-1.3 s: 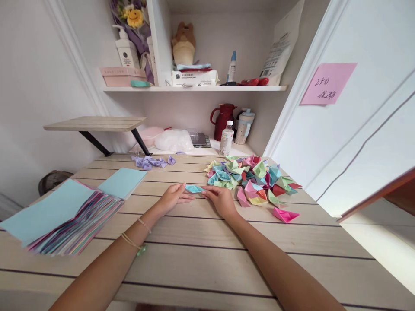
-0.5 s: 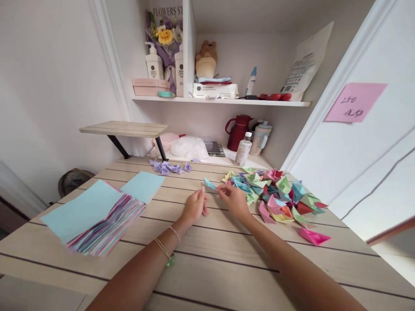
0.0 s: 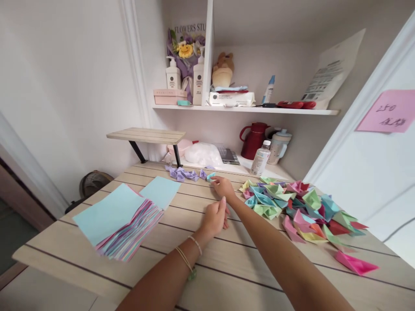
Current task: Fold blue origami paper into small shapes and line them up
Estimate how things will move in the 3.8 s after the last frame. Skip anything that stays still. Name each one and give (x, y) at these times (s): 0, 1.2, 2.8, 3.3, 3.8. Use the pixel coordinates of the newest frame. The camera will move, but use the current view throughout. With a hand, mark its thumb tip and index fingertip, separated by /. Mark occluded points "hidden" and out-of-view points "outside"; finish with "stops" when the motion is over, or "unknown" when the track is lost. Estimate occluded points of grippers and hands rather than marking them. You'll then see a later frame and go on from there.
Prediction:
light blue origami sheet: (110, 213) (110, 214) (229, 197) stops
left hand: (224, 200)/(228, 215) (258, 252)/(248, 252) (221, 200)/(216, 195) (219, 197)/(211, 193) (227, 204)/(222, 198)
right hand: (213, 184)/(211, 180) (149, 213)/(135, 211) (240, 211)/(238, 205) (245, 211)/(248, 202) (237, 228)/(236, 198)

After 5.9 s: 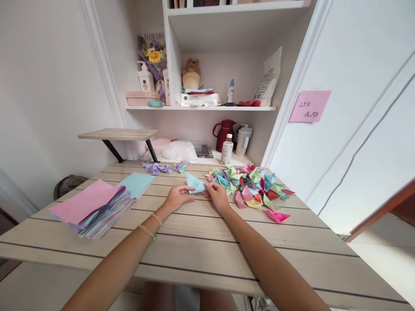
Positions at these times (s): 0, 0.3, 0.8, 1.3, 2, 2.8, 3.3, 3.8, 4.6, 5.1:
light blue origami sheet: (195, 183) (194, 183) (196, 186) (196, 189) (197, 190) (192, 193) (194, 193) (198, 199) (194, 185) (194, 186)
left hand: (195, 199)/(194, 191) (190, 189)/(189, 181) (190, 188)/(190, 188) (191, 189)/(190, 191) (191, 190)/(191, 190) (189, 188)/(188, 184) (189, 187)/(187, 187) (192, 191)/(193, 188) (195, 197)/(194, 197) (190, 192)/(192, 183)
right hand: (206, 185)/(206, 190) (201, 190)/(203, 184) (200, 191)/(199, 193) (202, 192)/(202, 195) (201, 192)/(199, 188) (199, 196)/(196, 191) (203, 189)/(202, 187) (197, 198)/(198, 196) (204, 187)/(203, 189) (205, 188)/(204, 188)

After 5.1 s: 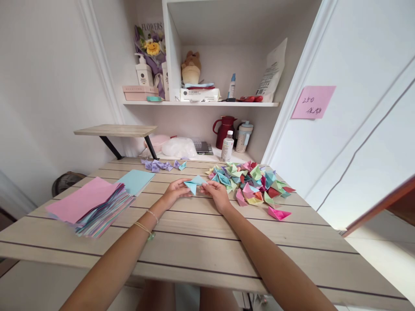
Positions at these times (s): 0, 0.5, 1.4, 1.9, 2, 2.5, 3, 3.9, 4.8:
right hand: (205, 185)/(204, 186) (202, 188)/(203, 186) (200, 190)/(202, 180) (200, 193)/(198, 176) (198, 196)/(194, 177) (198, 191)/(195, 180) (202, 187)/(200, 188) (199, 193)/(198, 185) (198, 192)/(195, 188)

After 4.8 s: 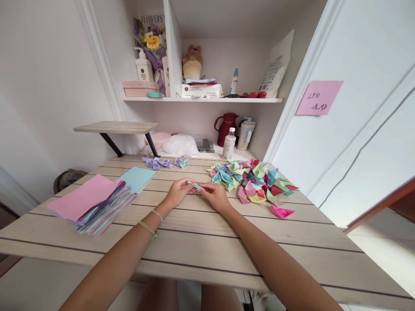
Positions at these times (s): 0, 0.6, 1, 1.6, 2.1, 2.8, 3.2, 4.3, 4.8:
light blue origami sheet: (197, 186) (194, 188) (195, 188) (198, 185) (196, 191) (197, 187) (196, 189) (196, 178) (186, 168)
left hand: (194, 185)/(197, 185) (197, 189)/(198, 185) (197, 189)/(198, 182) (197, 187)/(196, 182) (197, 189)/(200, 190) (196, 191)/(198, 185) (193, 184)/(194, 179) (185, 178)/(187, 178) (185, 178)/(186, 179)
right hand: (200, 190)/(197, 186) (199, 191)/(193, 188) (199, 192)/(194, 186) (203, 189)/(201, 186) (201, 190)/(200, 191) (201, 192)/(199, 193) (202, 189)/(200, 191) (202, 189)/(198, 187) (195, 178)/(189, 169)

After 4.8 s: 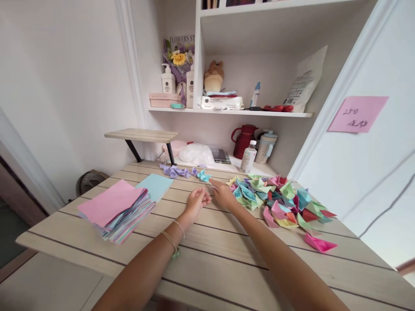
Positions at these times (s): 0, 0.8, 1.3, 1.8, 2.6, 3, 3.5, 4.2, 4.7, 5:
light blue origami sheet: (154, 186) (154, 183) (160, 180) (170, 179) (193, 165) (221, 193) (225, 190) (232, 207) (233, 210) (232, 213)
left hand: (206, 190)/(206, 191) (208, 192)/(204, 191) (208, 194)/(207, 193) (208, 193)/(208, 194) (213, 197)/(205, 184) (216, 207)/(212, 186) (218, 198)/(215, 198) (226, 209)/(223, 202) (233, 214)/(230, 218) (237, 219)/(235, 221)
right hand: (214, 190)/(208, 180) (159, 197)/(153, 198) (177, 182)/(176, 181) (183, 179)/(181, 177) (210, 176)/(207, 172) (236, 210)/(234, 208) (244, 201)/(257, 188) (238, 203)/(234, 197) (246, 201)/(241, 191) (238, 203)/(238, 191)

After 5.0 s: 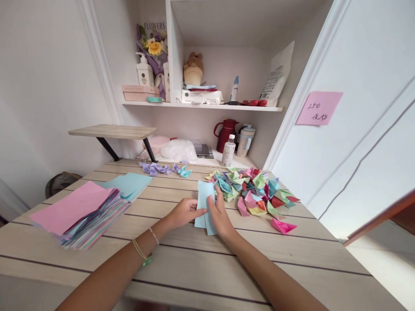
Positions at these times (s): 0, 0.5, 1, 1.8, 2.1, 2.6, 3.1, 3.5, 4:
left hand: (208, 213)/(207, 216) (202, 207)/(200, 207) (202, 205)/(200, 209) (203, 204)/(200, 209) (203, 204)/(200, 209) (203, 205)/(200, 209) (203, 206)/(200, 209) (201, 203)/(198, 206) (203, 207)/(199, 209)
right hand: (211, 197)/(213, 186) (209, 200)/(209, 194) (208, 201)/(209, 196) (208, 201)/(209, 195) (208, 201)/(209, 195) (208, 201)/(209, 196) (208, 201)/(209, 194) (213, 197)/(214, 192) (216, 196)/(217, 195)

